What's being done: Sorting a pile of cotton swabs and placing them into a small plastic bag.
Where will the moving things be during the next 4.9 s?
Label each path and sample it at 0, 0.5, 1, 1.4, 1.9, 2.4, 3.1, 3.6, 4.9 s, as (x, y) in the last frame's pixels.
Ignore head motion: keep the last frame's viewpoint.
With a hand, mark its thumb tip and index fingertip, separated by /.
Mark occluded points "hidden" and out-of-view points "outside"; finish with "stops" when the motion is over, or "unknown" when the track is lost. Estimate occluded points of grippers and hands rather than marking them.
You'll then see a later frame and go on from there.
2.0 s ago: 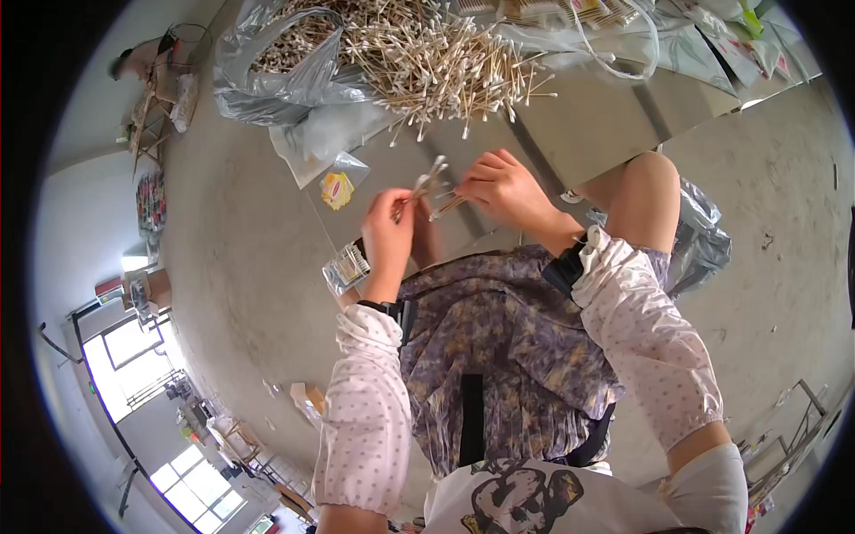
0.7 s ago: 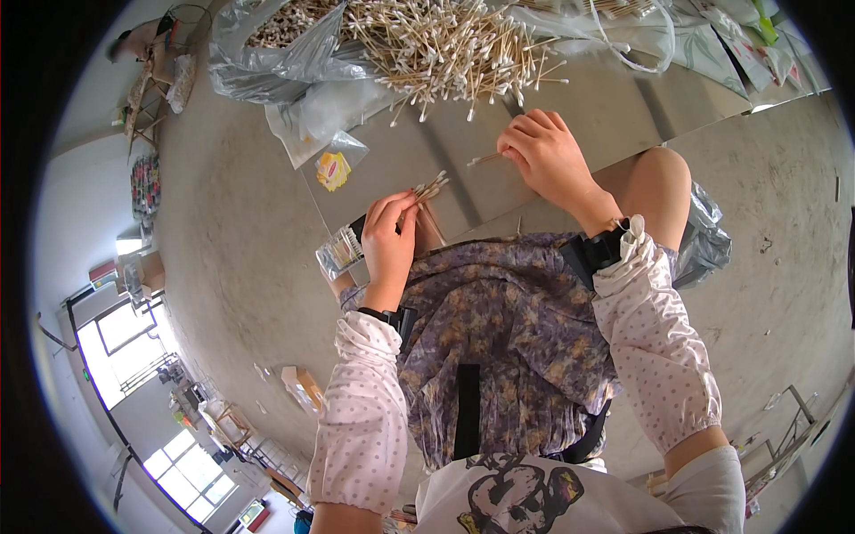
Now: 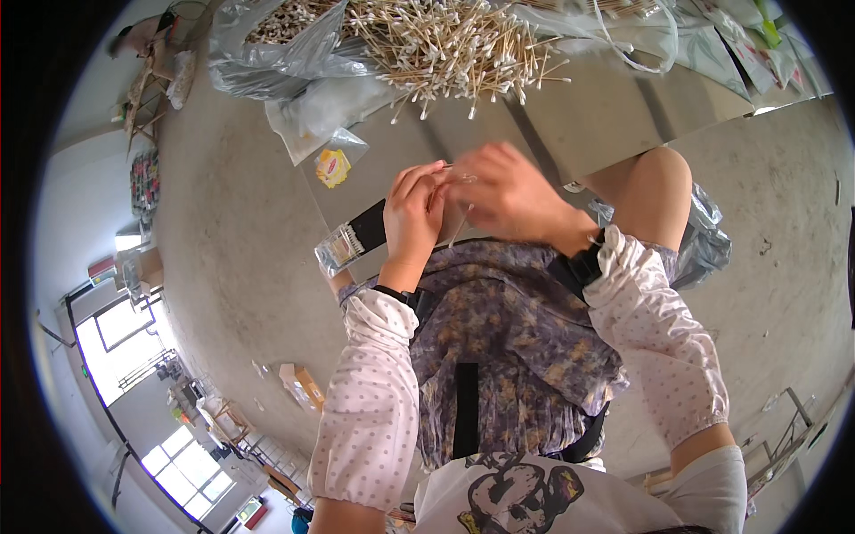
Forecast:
bunch of cotton swabs: (448, 179) (442, 181) (443, 159) (442, 160) (440, 162) (440, 162) (446, 158) (458, 199) (425, 176)
left hand: (444, 185)/(443, 179) (436, 192)/(432, 166) (489, 161)/(427, 126) (489, 172)/(426, 135) (396, 196)/(384, 191) (383, 202)/(378, 203) (447, 191)/(441, 183) (496, 204)/(451, 159) (400, 191)/(390, 172)
right hand: (474, 196)/(457, 188) (474, 185)/(469, 172) (512, 143)/(511, 134) (497, 141)/(498, 134) (490, 135)/(488, 131) (490, 136)/(488, 132) (490, 140)/(488, 135) (490, 137)/(492, 135) (448, 181)/(435, 148)

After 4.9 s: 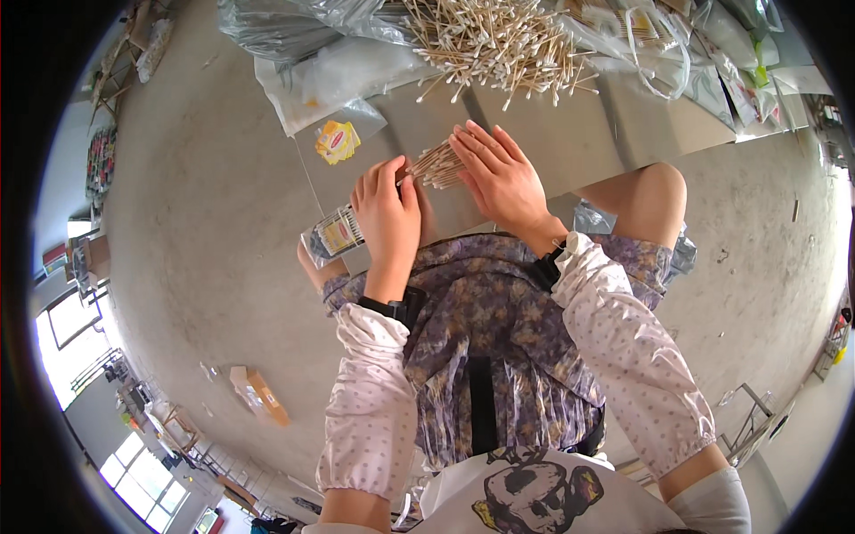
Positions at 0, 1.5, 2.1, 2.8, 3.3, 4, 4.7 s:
left hand: (408, 178)/(401, 156) (416, 138)/(409, 136) (415, 129)/(411, 125) (428, 138)/(439, 128) (428, 134)/(433, 124) (422, 143)/(433, 128) (418, 184)/(411, 176)

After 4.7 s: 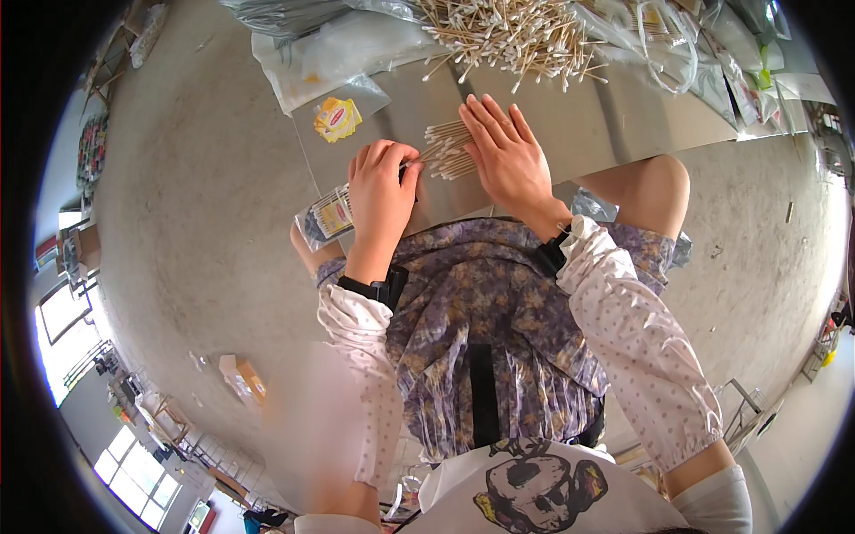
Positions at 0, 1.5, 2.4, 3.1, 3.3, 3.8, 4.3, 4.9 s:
bunch of cotton swabs: (450, 150) (461, 145) (464, 143) (467, 146) (468, 145) (464, 141) (461, 143) (456, 137)
left hand: (419, 165)/(412, 157) (455, 187)/(454, 183) (465, 187)/(459, 186) (464, 183)/(455, 165) (497, 177)/(466, 125) (504, 172)/(463, 116) (502, 174)/(463, 121) (476, 165)/(427, 111)

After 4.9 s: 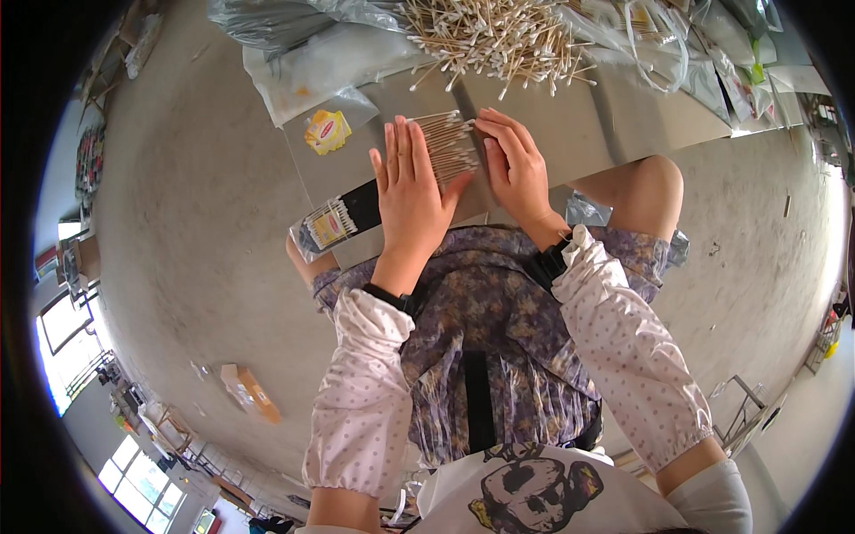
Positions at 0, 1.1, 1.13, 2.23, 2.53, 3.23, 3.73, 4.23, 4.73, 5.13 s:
left hand: (465, 172)/(414, 120) (425, 153)/(421, 149) (426, 152)/(422, 147) (380, 131)/(379, 117) (382, 141)/(394, 113) (374, 149)/(397, 117) (383, 144)/(399, 112) (499, 190)/(445, 128) unknown
right hand: (490, 141)/(480, 123) (448, 180)/(460, 123) (445, 185)/(458, 122) (526, 114)/(515, 95) (503, 108)/(488, 92) (496, 104)/(477, 90) (485, 99)/(465, 86) (524, 133)/(517, 110) (503, 160)/(489, 165) (504, 160)/(491, 166)

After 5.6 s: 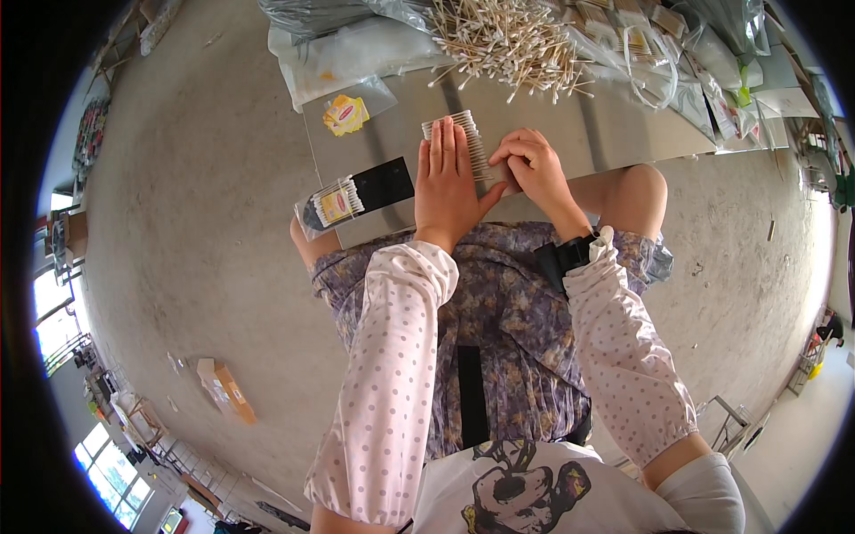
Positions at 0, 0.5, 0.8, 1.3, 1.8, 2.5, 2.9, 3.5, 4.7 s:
bunch of cotton swabs: (455, 147) (454, 148) (455, 147) hidden hidden (456, 148) (459, 150) (469, 170) (467, 173)
right hand: (510, 158)/(494, 159) (510, 156)/(492, 154) (509, 158)/(491, 156) (510, 156)/(489, 150) (508, 153)/(488, 145) (505, 152)/(482, 137) (496, 145)/(479, 138) (485, 111)/(483, 105) (503, 115)/(506, 108)

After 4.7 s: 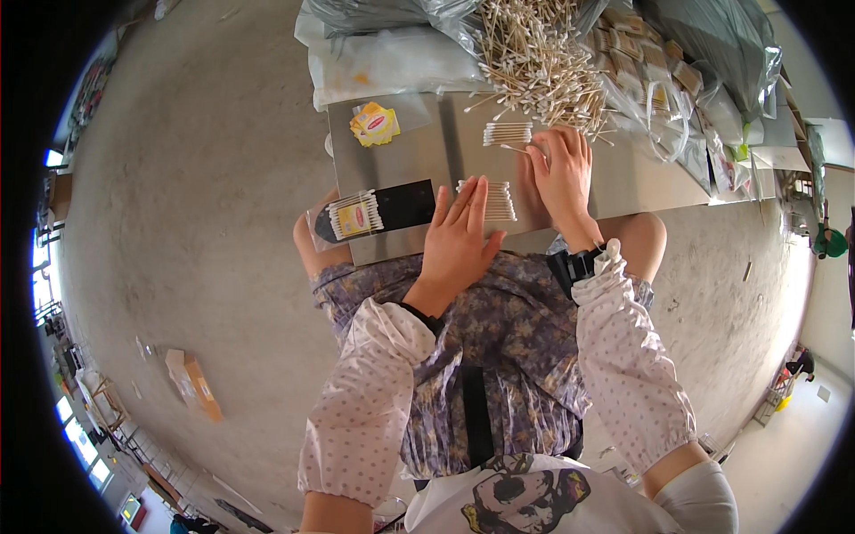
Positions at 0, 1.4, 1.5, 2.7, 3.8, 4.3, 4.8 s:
bunch of cotton swabs: (488, 200) (419, 203) (418, 203) (413, 202) (418, 203) (421, 204) (410, 205)
left hand: (499, 231)/(484, 179) (361, 184)/(370, 156) (361, 184)/(370, 156) (372, 181)/(380, 157) (410, 225)/(388, 181) (428, 236)/(407, 191) (310, 202)/(294, 191)
right hand: (529, 149)/(533, 142) (439, 156)/(434, 126) (438, 158)/(434, 127) (412, 178)/(410, 141) (420, 176)/(409, 140) (418, 175)/(413, 138) (417, 171)/(408, 133)

